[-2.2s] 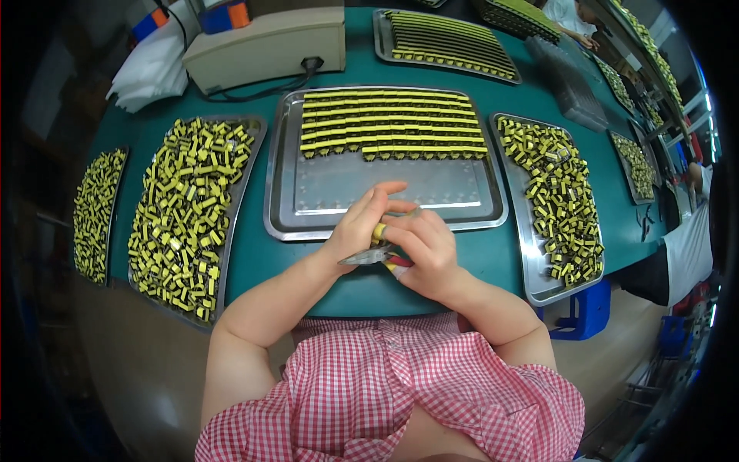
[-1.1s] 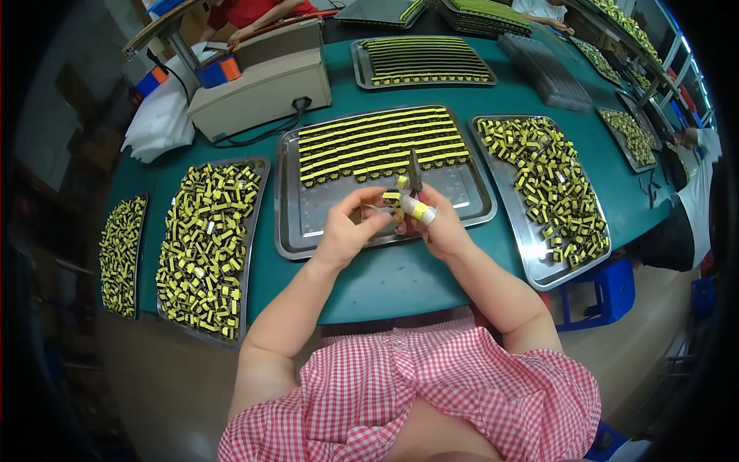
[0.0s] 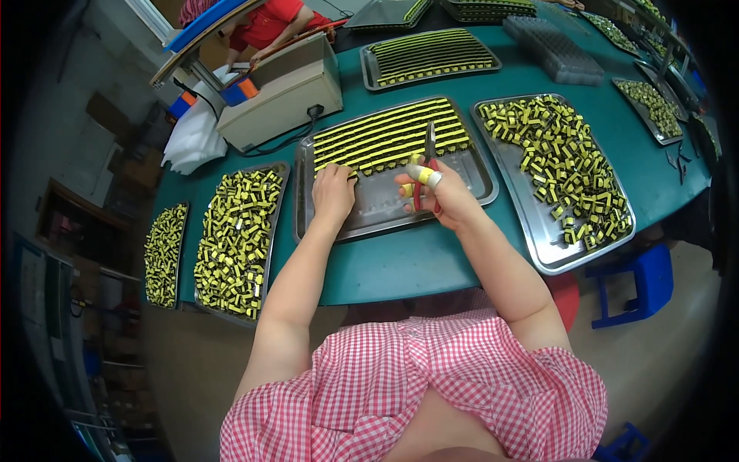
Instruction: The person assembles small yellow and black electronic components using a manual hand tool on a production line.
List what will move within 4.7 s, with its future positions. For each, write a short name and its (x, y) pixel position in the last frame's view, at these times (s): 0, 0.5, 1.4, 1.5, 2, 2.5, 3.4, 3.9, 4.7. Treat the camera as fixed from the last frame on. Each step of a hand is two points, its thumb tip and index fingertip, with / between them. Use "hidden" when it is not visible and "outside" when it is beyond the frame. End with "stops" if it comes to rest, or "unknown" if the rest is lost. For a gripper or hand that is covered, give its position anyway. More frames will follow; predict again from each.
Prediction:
red-handled needle-nose pliers: (430, 155) (426, 153) (411, 170) (411, 169) (425, 189) (418, 196) (414, 199) (409, 198) (395, 168)
left hand: (352, 181)/(349, 172) (353, 176)/(352, 169) (376, 193)/(371, 188) (382, 198)/(375, 196) (395, 209)/(386, 213) (403, 213)/(391, 220) (398, 211)/(396, 231) (400, 208)/(397, 231) (370, 185)/(388, 194)
right hand: (410, 164)/(408, 162) (408, 165)/(407, 160) (398, 185)/(385, 187) (398, 183)/(387, 186) (428, 158)/(416, 162) (414, 168)/(400, 181) (405, 173)/(394, 187) (405, 174)/(393, 186) (395, 189)/(374, 183)

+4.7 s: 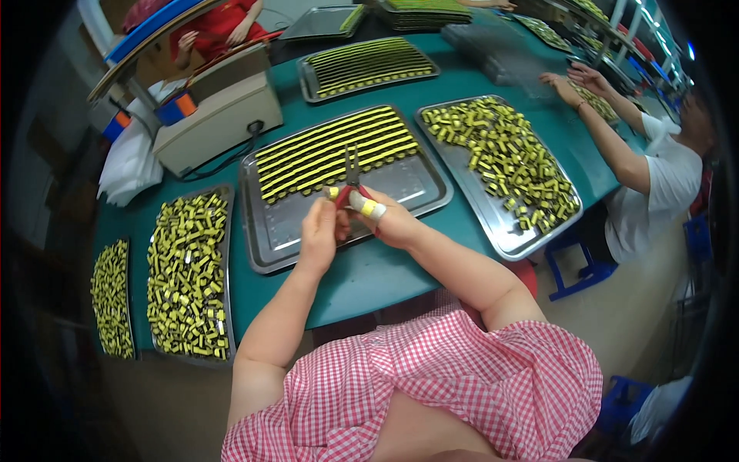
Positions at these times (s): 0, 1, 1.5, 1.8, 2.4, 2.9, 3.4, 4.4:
red-handled needle-nose pliers: (352, 179) (538, 199) (589, 204) (576, 218) (554, 215) hidden hidden (518, 190)
left hand: (326, 199)/(344, 207) (324, 202)/(332, 210) (326, 203)/(333, 211) (328, 205)/(335, 213) (334, 205)/(341, 214) (334, 203)/(343, 211) (331, 203)/(339, 212) (342, 216)/(341, 215)
right hand: (356, 200)/(331, 196) (537, 215)/(542, 200) (588, 214)/(593, 210) (576, 227)/(579, 228) (554, 226)/(553, 227) (539, 231)/(541, 230) (534, 226)/(537, 224) (512, 207)/(523, 197)

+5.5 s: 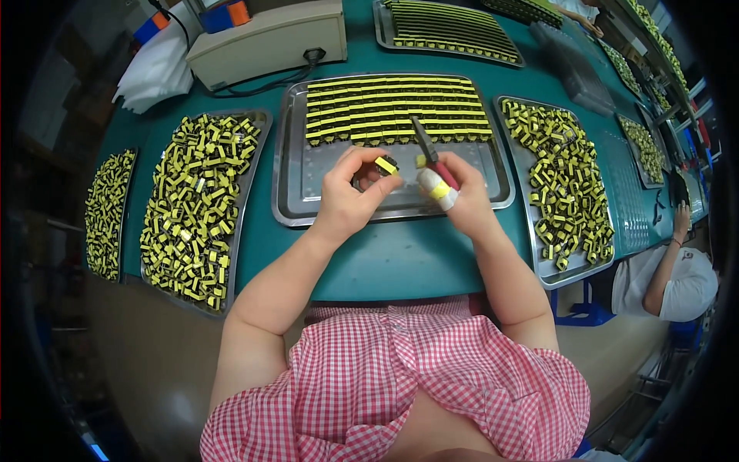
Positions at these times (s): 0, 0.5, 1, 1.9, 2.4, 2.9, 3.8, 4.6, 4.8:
red-handled needle-nose pliers: (431, 155) (420, 159) (432, 152) (425, 175) (422, 176) (422, 175) (424, 177) (422, 175) (416, 177)
small yellow and black transformer: (386, 166) (403, 179) (390, 169) (374, 156) stops
small brown pin gauge block: (360, 181) (366, 189) (360, 181) (346, 173) stops
left hand: (395, 181)/(386, 159) (400, 188)/(397, 162) (391, 180)/(388, 158) (383, 170)/(374, 145) (384, 170)/(375, 146) (384, 171)/(374, 148) (385, 172)/(375, 148) (387, 171)/(377, 149) (382, 166)/(374, 147)
right hand: (421, 175)/(421, 164) (422, 173)/(403, 174) (427, 167)/(423, 162) (430, 186)/(442, 165) (429, 189)/(440, 166) (429, 189)/(439, 167) (430, 189)/(440, 167) (428, 188)/(439, 168) (421, 189)/(433, 170)

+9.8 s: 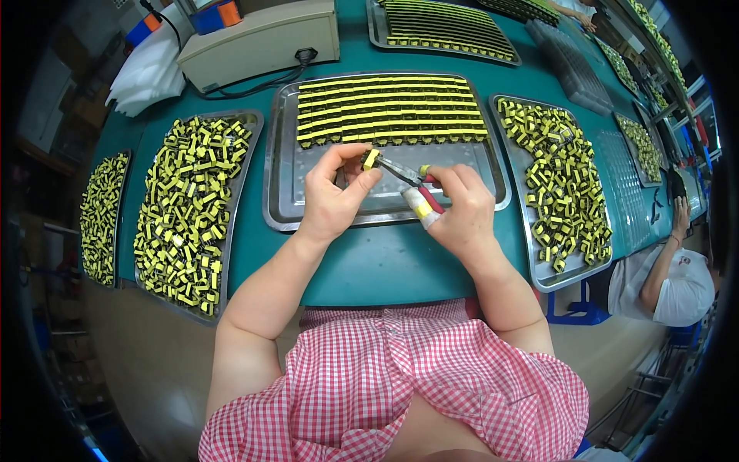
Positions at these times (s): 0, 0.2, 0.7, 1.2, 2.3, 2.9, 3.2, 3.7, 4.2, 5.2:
left hand: (379, 174)/(369, 151) (382, 174)/(372, 153) (373, 165)/(372, 150) (369, 165)/(375, 150) (378, 173)/(371, 150) (373, 168)/(363, 147) (369, 165)/(367, 146) (365, 163)/(367, 145) (373, 168)/(371, 149) (375, 170)/(368, 151)

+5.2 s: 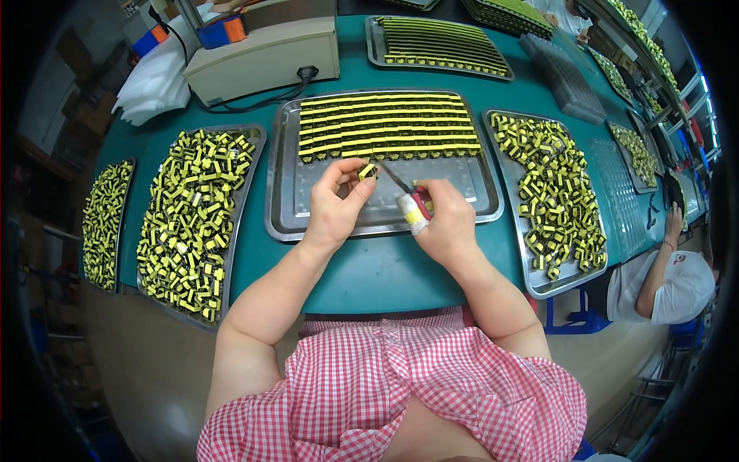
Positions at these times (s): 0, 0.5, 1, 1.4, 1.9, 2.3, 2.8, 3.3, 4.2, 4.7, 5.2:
red-handled needle-nose pliers: (409, 191) (419, 177) (419, 176) (412, 187) (407, 191) (410, 193) (408, 195) (407, 191) (428, 172) (387, 240) (383, 244)
small yellow and black transformer: (367, 171) (391, 191) (394, 195) (367, 170) (365, 169) (367, 171) (366, 171) (369, 172) (398, 193) (380, 219) (378, 222)
small brown pin gauge block: (343, 191) (362, 201) (365, 203) (339, 190) (337, 190) (338, 191) (339, 192) (341, 190) (363, 202) (360, 218) (364, 220)
left hand: (372, 183)/(365, 165) (385, 197)/(392, 178) (388, 200)/(396, 181) (373, 184)/(366, 161) (373, 183)/(363, 160) (375, 186)/(366, 163) (375, 185)/(364, 164) (370, 181)/(368, 162) (390, 203)/(389, 169) (343, 165)/(383, 161) (347, 169)/(388, 162)
right hand: (405, 202)/(421, 186) (412, 191)/(392, 194) (412, 192)/(394, 195) (410, 199)/(426, 180) (410, 203)/(423, 182) (412, 202)/(425, 187) (411, 202)/(425, 190) (405, 204)/(418, 190) (416, 195)/(398, 188) (401, 230)/(393, 213) (397, 231)/(392, 214)

